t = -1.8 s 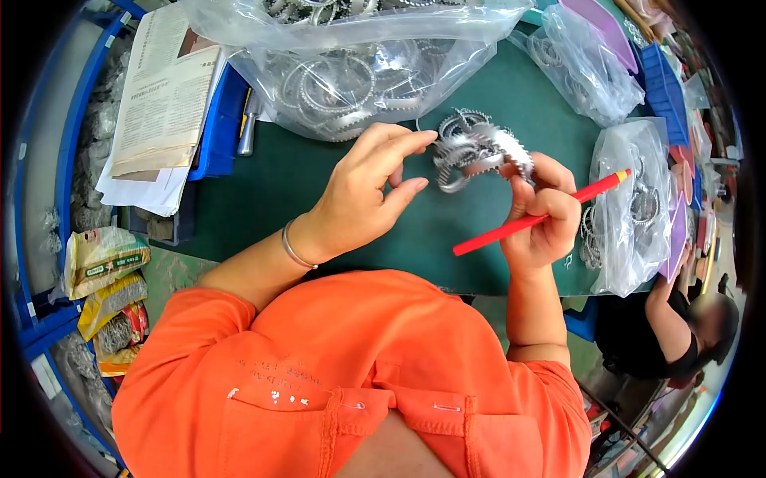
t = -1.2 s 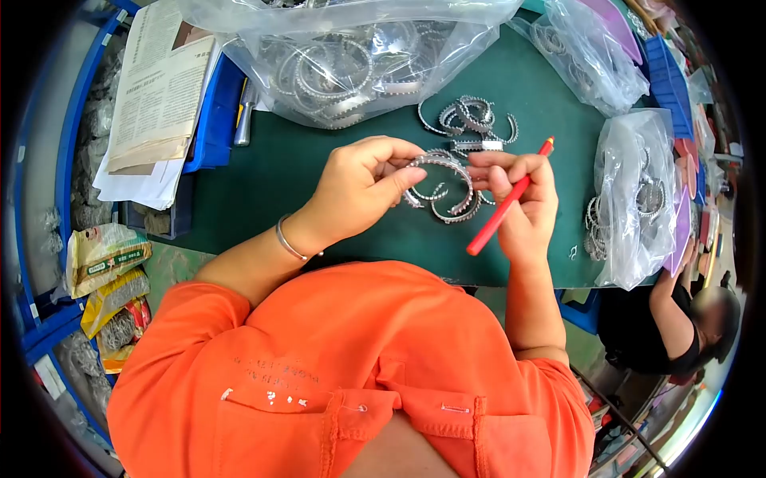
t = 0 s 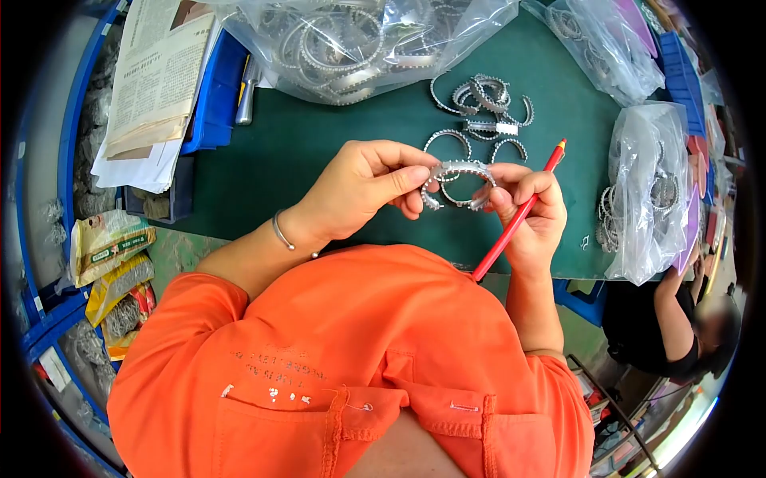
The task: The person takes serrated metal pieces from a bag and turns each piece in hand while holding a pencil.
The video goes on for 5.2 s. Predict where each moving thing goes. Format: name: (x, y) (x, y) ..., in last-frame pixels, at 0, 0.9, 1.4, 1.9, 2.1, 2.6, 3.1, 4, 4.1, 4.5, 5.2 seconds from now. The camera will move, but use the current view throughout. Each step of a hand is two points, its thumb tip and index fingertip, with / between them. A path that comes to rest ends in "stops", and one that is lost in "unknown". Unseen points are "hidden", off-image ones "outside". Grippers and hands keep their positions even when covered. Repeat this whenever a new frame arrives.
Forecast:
red pencil: (521, 212) (496, 213) (534, 213) (532, 216) (535, 215) (536, 229) (534, 223) (549, 180) (543, 170) (571, 184) (523, 213)
serrated C-shaped metal piece: (509, 152) (509, 152) (509, 152) (509, 152) (509, 152) (509, 152) (509, 152) (513, 162) (509, 162) (538, 165) (452, 186)
left hand: (422, 167)/(438, 165) (429, 177)/(436, 178) (412, 152)/(434, 150) (425, 169)/(437, 154) (424, 180)/(434, 163) (421, 181)/(422, 146) (417, 185)/(420, 164) (408, 4)/outside (470, 126)/(485, 119) (446, 194)/(456, 158) (439, 187)/(454, 165)
right hand: (498, 189)/(517, 194) (465, 199)/(492, 198) (514, 183)/(530, 189) (514, 182)/(530, 188) (515, 186)/(534, 190) (475, 218)/(527, 215) (497, 205)/(539, 198) (532, 164)/(544, 164) (520, 161)/(537, 159) (559, 161)/(569, 170) (488, 196)/(513, 191)

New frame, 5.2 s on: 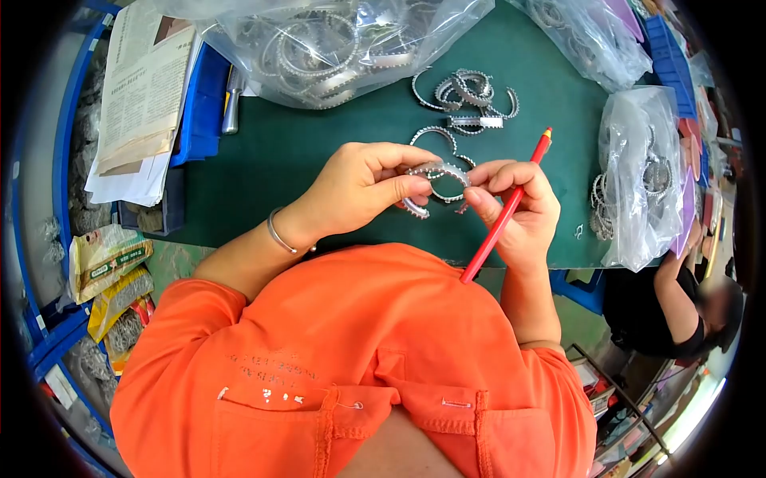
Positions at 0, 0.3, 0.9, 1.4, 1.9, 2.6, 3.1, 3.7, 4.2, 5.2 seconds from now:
red pencil: (509, 206) (517, 212) (520, 206) (519, 205) (523, 198) (518, 207) (526, 223) (520, 207) (497, 204) (511, 197)
serrated C-shaped metal piece: (436, 183) (444, 174) (450, 175) (453, 171) (453, 172) (455, 178) (448, 180) (459, 177) (466, 179) hidden
left hand: (422, 185)/(437, 161) (417, 182)/(427, 157) (413, 187)/(431, 160) (408, 152)/(415, 134) (408, 153)/(431, 154) (406, 167)/(422, 149) (404, 178)/(415, 146) (406, 178)/(417, 155) (434, 190)/(438, 159) (448, 191)/(464, 147)
right hand: (472, 191)/(497, 184) (476, 194)/(509, 193) (488, 178)/(509, 180) (489, 182)/(508, 181) (499, 169)/(510, 169) (497, 174)/(519, 174) (485, 201)/(526, 204) (490, 195)/(521, 166) (469, 202)/(493, 167) (487, 193)/(506, 186)

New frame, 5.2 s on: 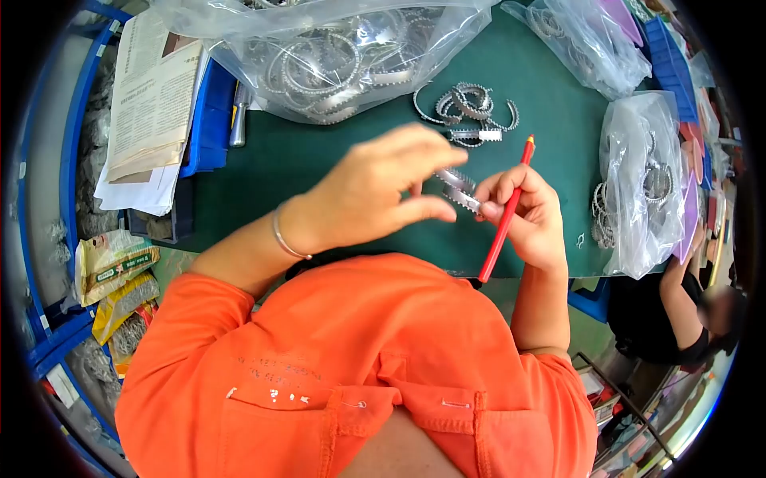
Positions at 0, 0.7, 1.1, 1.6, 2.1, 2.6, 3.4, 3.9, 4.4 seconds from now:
red pencil: (509, 209) (503, 205) (516, 209) (511, 212) (510, 212) (518, 219) (526, 214) (523, 214) (515, 230)
serrated C-shaped metal piece: (458, 189) (447, 183) (440, 189) (445, 187) (433, 164) (457, 186) (461, 184) (460, 183) (454, 202)
left hand: (446, 205)/(461, 162) (420, 174)/(424, 164) (409, 169)/(418, 171) (406, 163)/(422, 164) (417, 175)/(427, 166) (415, 173)/(428, 155) (419, 182)/(428, 173) (418, 181)/(427, 172) (419, 191)/(425, 166)
right hand: (485, 206)/(503, 198) (478, 202)/(503, 189) (497, 186)/(511, 185) (486, 193)/(507, 190) (478, 190)/(502, 198) (492, 198)/(514, 198) (508, 187)/(521, 187) (507, 187)/(519, 187) (478, 221)/(511, 210)

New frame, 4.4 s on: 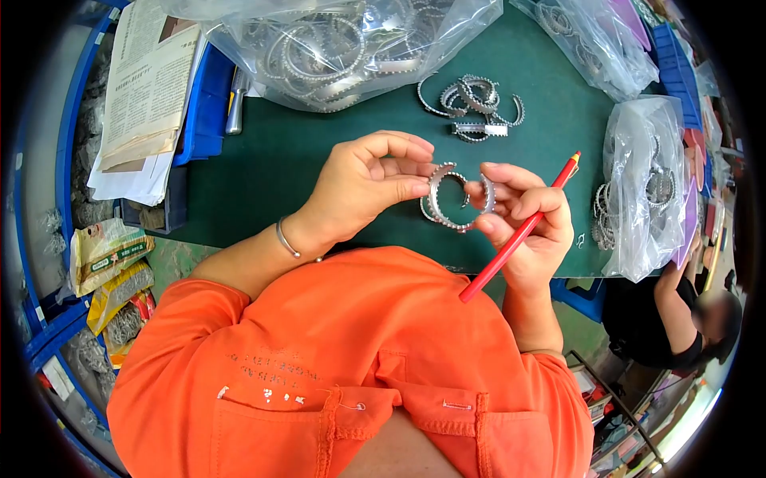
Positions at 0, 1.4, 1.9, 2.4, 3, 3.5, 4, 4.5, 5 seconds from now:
red pencil: (522, 229) (508, 207) (503, 195) (535, 208) (522, 206) (512, 223) (528, 213) (530, 208) (529, 205)
serrated C-shaped metal piece: (461, 198) (497, 60) hidden hidden hidden hidden hidden hidden hidden
serrated C-shaped metal piece: (444, 195) (444, 195) (457, 194) (449, 197) (465, 194) (455, 186) (467, 185) stops
left hand: (422, 185)/(430, 159) (444, 140)/(472, 107) (430, 136)/(442, 102) (427, 183)/(441, 175) (430, 175)/(448, 176) (426, 168)/(447, 168) (430, 180)/(441, 164) (429, 177)/(442, 162) (422, 170)/(441, 166)
right hand: (484, 218)/(519, 209) (480, 193)/(491, 176) (480, 180)/(498, 188) (520, 176)/(531, 181) (502, 178)/(520, 183) (479, 196)/(504, 204) (505, 186)/(524, 193) (512, 176)/(524, 182) (510, 173)/(521, 179)

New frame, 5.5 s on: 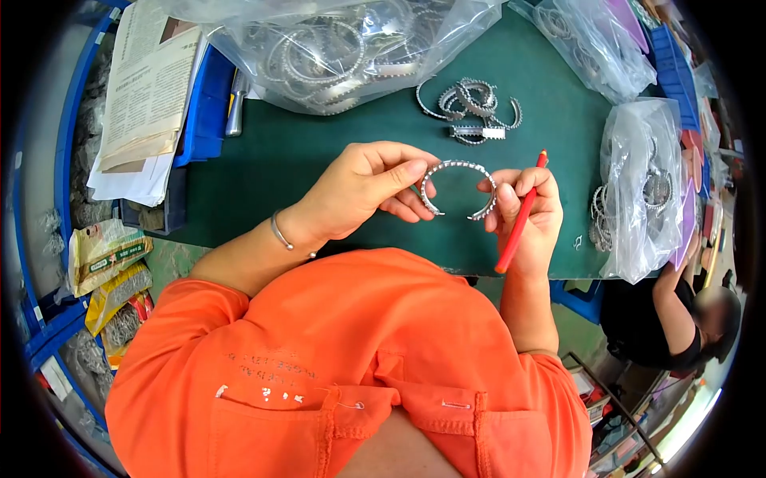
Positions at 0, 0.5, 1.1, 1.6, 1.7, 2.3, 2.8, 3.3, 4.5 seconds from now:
red pencil: (522, 213) (529, 235) (522, 219) (532, 233) (533, 235) (534, 156) (529, 220) (524, 209) (521, 220)
serrated C-shaped metal piece: (478, 131) (478, 131) (478, 131) (478, 131) (478, 131) (487, 134) (455, 184) (445, 184) (459, 183)
left hand: (419, 159)/(438, 166) (420, 193)/(432, 161) (420, 206)/(433, 183) (417, 189)/(427, 169) (421, 202)/(426, 180) outside (415, 144)/(434, 166) (419, 173)/(432, 159) (421, 172)/(431, 144)
right hand: (504, 187)/(520, 188) (477, 219)/(522, 221) (494, 206)/(521, 176) (496, 218)/(526, 202) (497, 222)/(525, 211) (510, 149)/(521, 145) (481, 201)/(503, 210) (498, 192)/(515, 196) (473, 212)/(507, 212)

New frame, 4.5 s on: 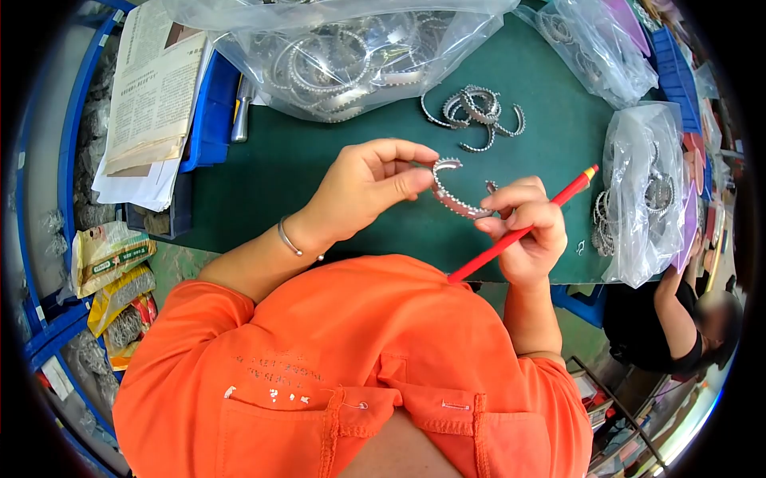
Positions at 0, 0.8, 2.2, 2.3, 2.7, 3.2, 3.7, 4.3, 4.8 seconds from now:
red pencil: (524, 227) (666, 227) (501, 206) (505, 208) (501, 205) (511, 210) (505, 211) (516, 209) (515, 212)
serrated C-shaped metal piece: (480, 104) (480, 104) (436, 181) (438, 180) (440, 179) (443, 192) (442, 194) (449, 183) (452, 181)
left hand: (426, 180)/(436, 152) (408, 158)/(417, 154) (409, 172)/(414, 167) (408, 168)/(412, 167) (409, 164)/(416, 161) (404, 162)/(424, 166) (408, 164)/(427, 175) (413, 169)/(437, 167) (404, 163)/(429, 162)
right hand: (477, 219)/(510, 220) (669, 207)/(671, 216) (485, 185)/(499, 183) (487, 188)/(503, 185) (472, 205)/(504, 190) (479, 200)/(511, 190) (478, 186)/(504, 190) (488, 192)/(510, 193) (496, 184)/(509, 185)

